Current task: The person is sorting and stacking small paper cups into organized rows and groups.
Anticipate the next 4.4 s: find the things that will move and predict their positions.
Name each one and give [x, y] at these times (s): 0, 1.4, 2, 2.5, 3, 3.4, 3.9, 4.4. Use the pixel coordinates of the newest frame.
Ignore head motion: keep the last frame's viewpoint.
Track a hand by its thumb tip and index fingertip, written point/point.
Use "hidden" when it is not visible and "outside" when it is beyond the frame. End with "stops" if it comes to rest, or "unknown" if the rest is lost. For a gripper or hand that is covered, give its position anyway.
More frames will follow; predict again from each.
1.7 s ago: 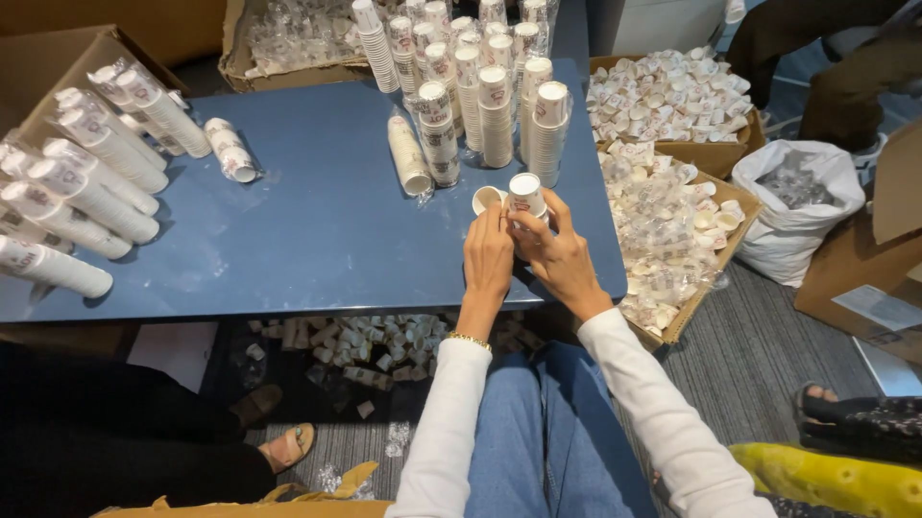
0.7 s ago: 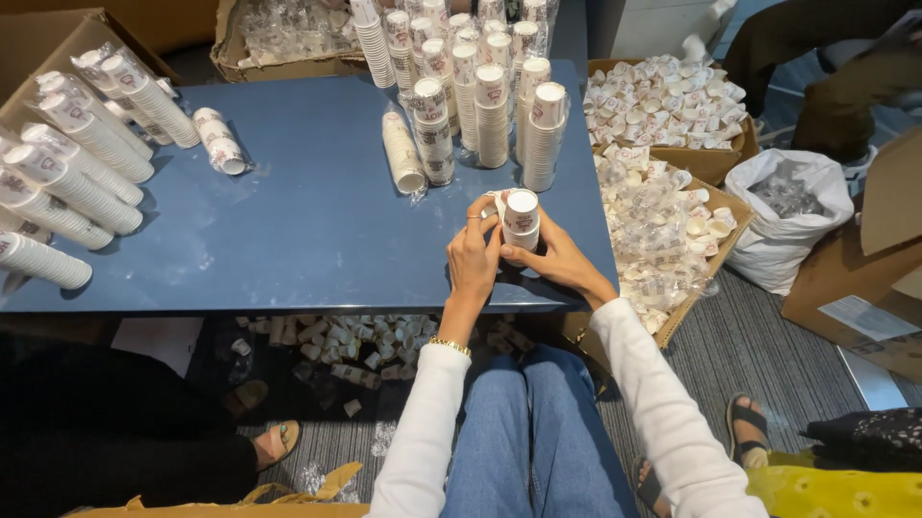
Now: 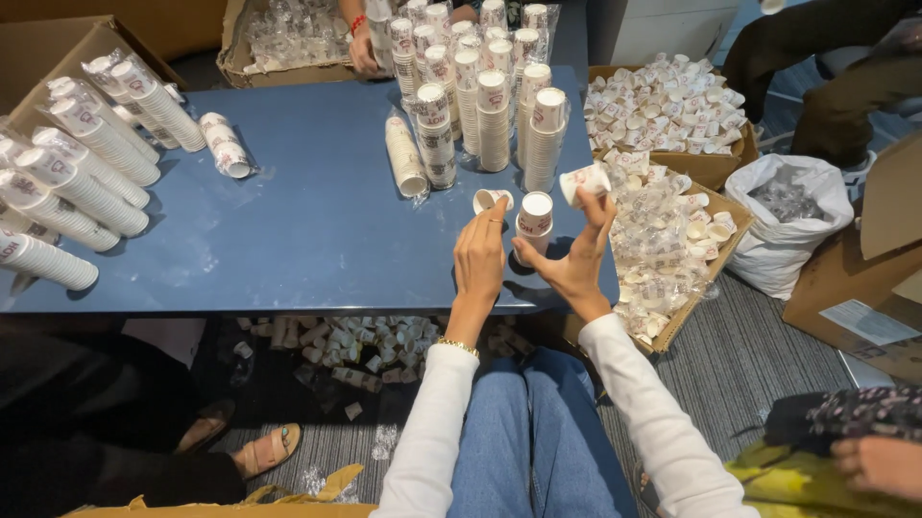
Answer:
stack of white paper cups: [533, 230] [514, 225] [518, 224] [514, 222] [502, 217] stops
white paper cup: [491, 203] [511, 204] hidden hidden hidden hidden hidden hidden
left hand: [494, 229]/[499, 197] [539, 210]/[509, 183] [539, 234]/[513, 206] [536, 235]/[509, 210] [526, 241]/[496, 208] [514, 240]/[482, 213] stops
right hand: [517, 239]/[583, 185] [514, 249]/[535, 195] [521, 250]/[523, 215] [514, 250]/[521, 218] [515, 251]/[519, 220] [641, 232]/[650, 223] [615, 321]/[620, 311] [630, 338]/[637, 325]

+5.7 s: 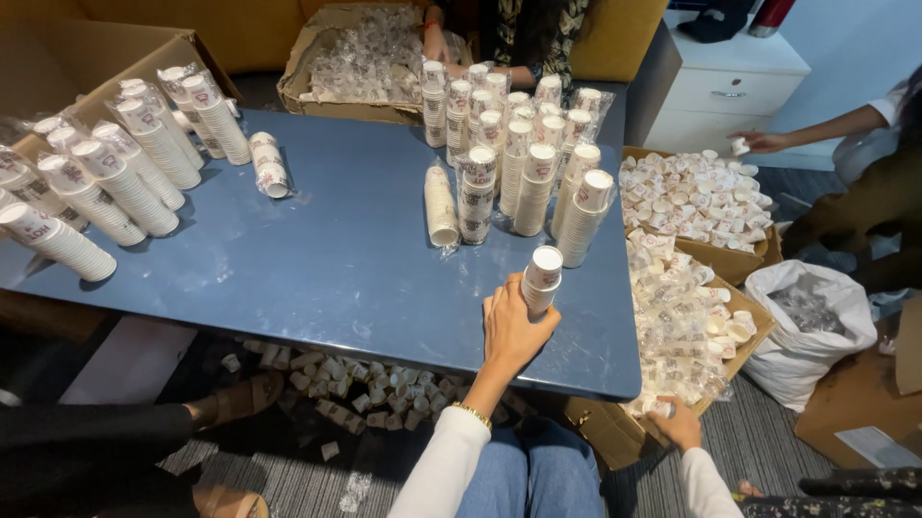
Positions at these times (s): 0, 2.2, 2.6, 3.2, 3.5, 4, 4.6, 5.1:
stack of white paper cups: [540, 283] [535, 264] stops
white paper cup with red print: [661, 409] [542, 240] [543, 244] [540, 251] [544, 246] hidden hidden hidden
right hand: [644, 411]/[659, 395] [524, 259]/[543, 236] [524, 261]/[543, 237] [521, 265]/[538, 246] [526, 267]/[540, 247] [527, 316]/[555, 270] [652, 371]/[655, 361] [591, 291]/[601, 275]

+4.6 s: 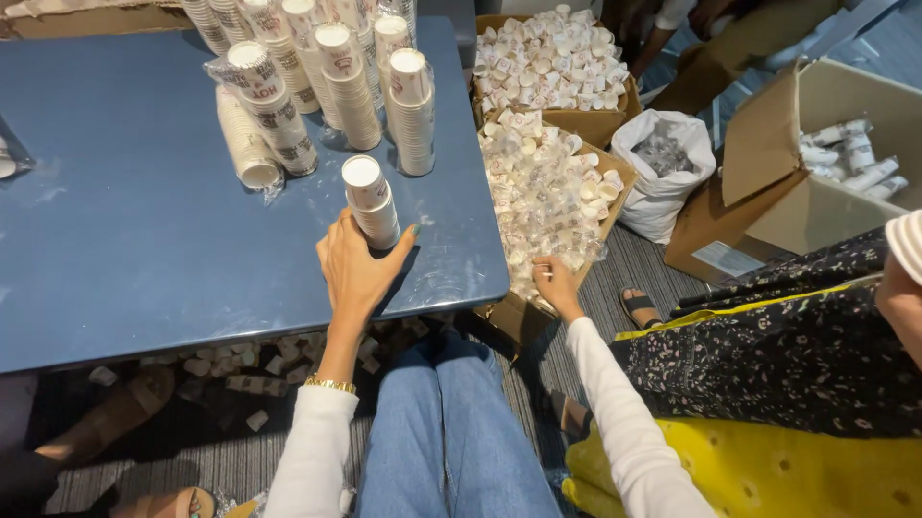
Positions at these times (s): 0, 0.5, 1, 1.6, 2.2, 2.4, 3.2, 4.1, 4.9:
stack of white paper cups: [372, 204] [375, 207] [375, 215] [392, 225] [390, 222] [384, 224] [377, 227] [382, 229] [386, 221]
white paper cup with red print: hidden hidden hidden hidden hidden hidden hidden [552, 293] [533, 182]
left hand: [415, 234]/[362, 209] [415, 233]/[357, 201] [415, 247]/[359, 213] [411, 256]/[376, 224] [412, 254]/[370, 226] [407, 252]/[362, 222] [405, 255]/[357, 218] [406, 259]/[359, 227] [412, 252]/[366, 222]
right hand: [536, 266]/[537, 255] [461, 204]/[468, 183] [503, 235]/[518, 212] [367, 211]/[361, 159] [529, 230]/[536, 210] [563, 277]/[569, 271] [532, 301]/[549, 271] [541, 290]/[553, 280] [525, 203]/[549, 189]

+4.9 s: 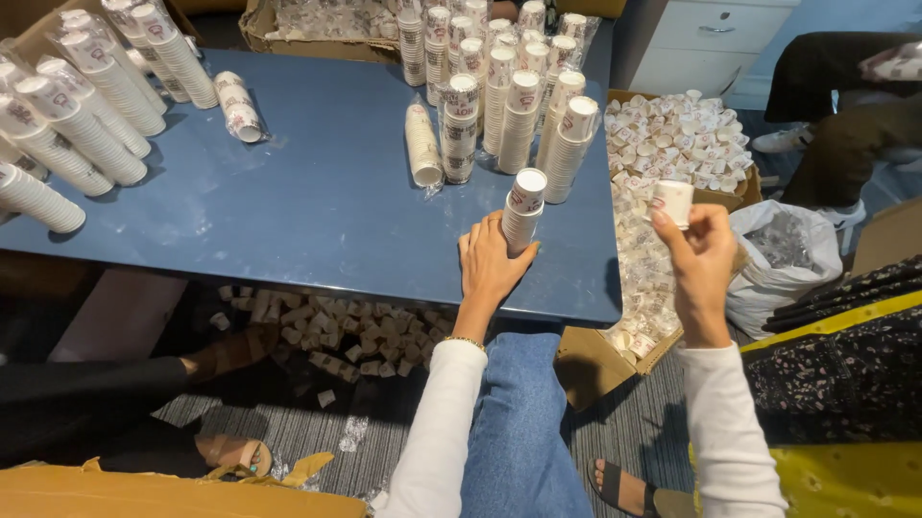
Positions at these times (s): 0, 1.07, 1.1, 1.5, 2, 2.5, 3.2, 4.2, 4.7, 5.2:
stack of white paper cups: [521, 214] [519, 208] [518, 209] [517, 216] [501, 216] [504, 214] [513, 210] stops
white paper cup with red print: [671, 203] [525, 181] [525, 181] hidden hidden hidden hidden hidden hidden hidden
clear plastic sleeve: hidden hidden hidden hidden hidden [643, 283] [681, 269] [591, 140] [540, 136] [571, 160]
left hand: [537, 246]/[504, 212] [530, 247]/[504, 211] [530, 248]/[504, 212] [535, 251]/[498, 213] [528, 252]/[490, 219] [533, 248]/[494, 218] [614, 199]/[600, 202] [518, 148]/[523, 155] [511, 169]/[515, 178] [523, 186]/[526, 197]
right hand: [660, 219]/[685, 213] [509, 220]/[529, 179] [511, 227]/[533, 183] [600, 226]/[586, 220] [646, 313]/[651, 312] [628, 296]/[637, 290] [697, 222]/[673, 198] [573, 140]/[566, 162] [559, 155]/[548, 171] [559, 184]/[557, 193]

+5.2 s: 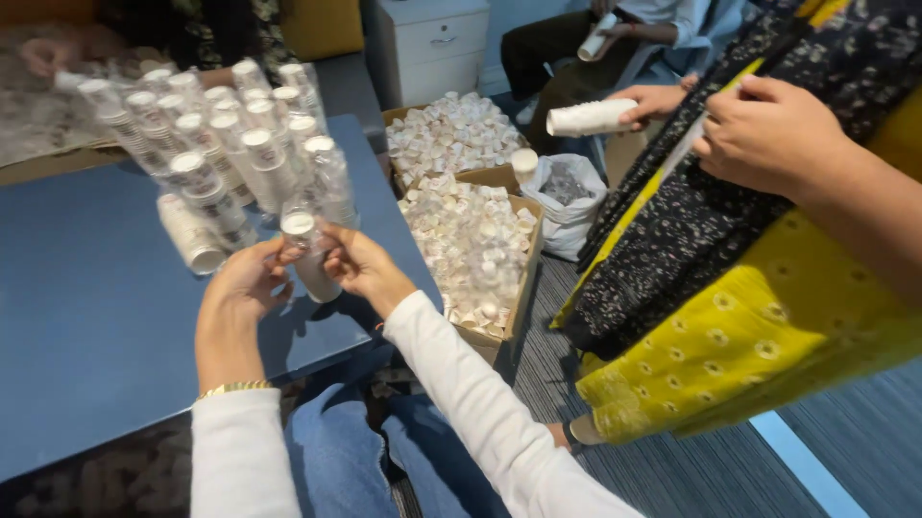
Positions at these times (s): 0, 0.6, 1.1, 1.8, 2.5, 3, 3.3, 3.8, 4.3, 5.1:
clear plastic sleeve: [317, 199] [306, 199] [300, 199] [266, 205] [313, 240] [281, 263] [264, 268] [270, 257] [264, 237] [272, 274]
left hand: [279, 238]/[287, 247] [271, 191]/[275, 209] [274, 207]/[287, 218] [236, 214]/[247, 226] [286, 252]/[299, 273] [261, 282]/[271, 296] [252, 298]/[250, 305] [257, 317]/[244, 321] [265, 287]/[258, 289] [264, 307]/[258, 313]
right hand: [320, 222]/[324, 230] [330, 217]/[339, 219] [338, 206]/[340, 202] [278, 221]/[273, 223] [331, 245]/[341, 255] [298, 256]/[311, 276] [283, 270]/[298, 286] [299, 264]/[316, 267] [308, 258]/[306, 260] [302, 292]/[299, 286]

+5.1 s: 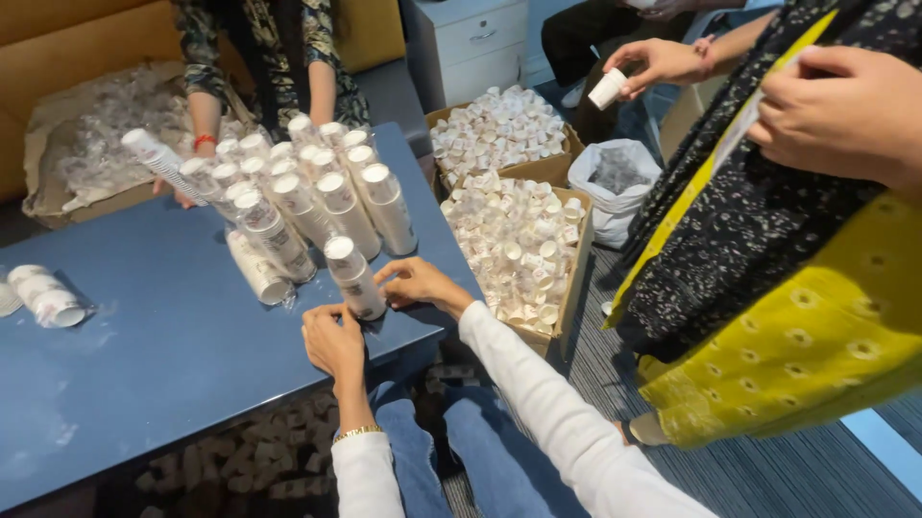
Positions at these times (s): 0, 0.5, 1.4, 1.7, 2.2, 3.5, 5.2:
stack of white paper cups: [354, 279] [347, 276] [313, 282] [335, 270] [326, 275] [301, 285] [240, 267]
clear plastic sleeve: [353, 275] [350, 270] [316, 272] [340, 260] [330, 265] [304, 272] [247, 255]
left hand: [348, 305]/[343, 311] [337, 303]/[328, 304] [330, 286]/[326, 287] [367, 298]/[321, 278] [371, 318]/[357, 316] [359, 303]/[331, 310] [291, 295]/[234, 296]
right hand: [381, 291]/[377, 285] [374, 288]/[371, 274] [359, 329]/[340, 264] [374, 303]/[359, 263] [367, 300]/[364, 274] [363, 297]/[361, 292] [406, 270]/[394, 263]

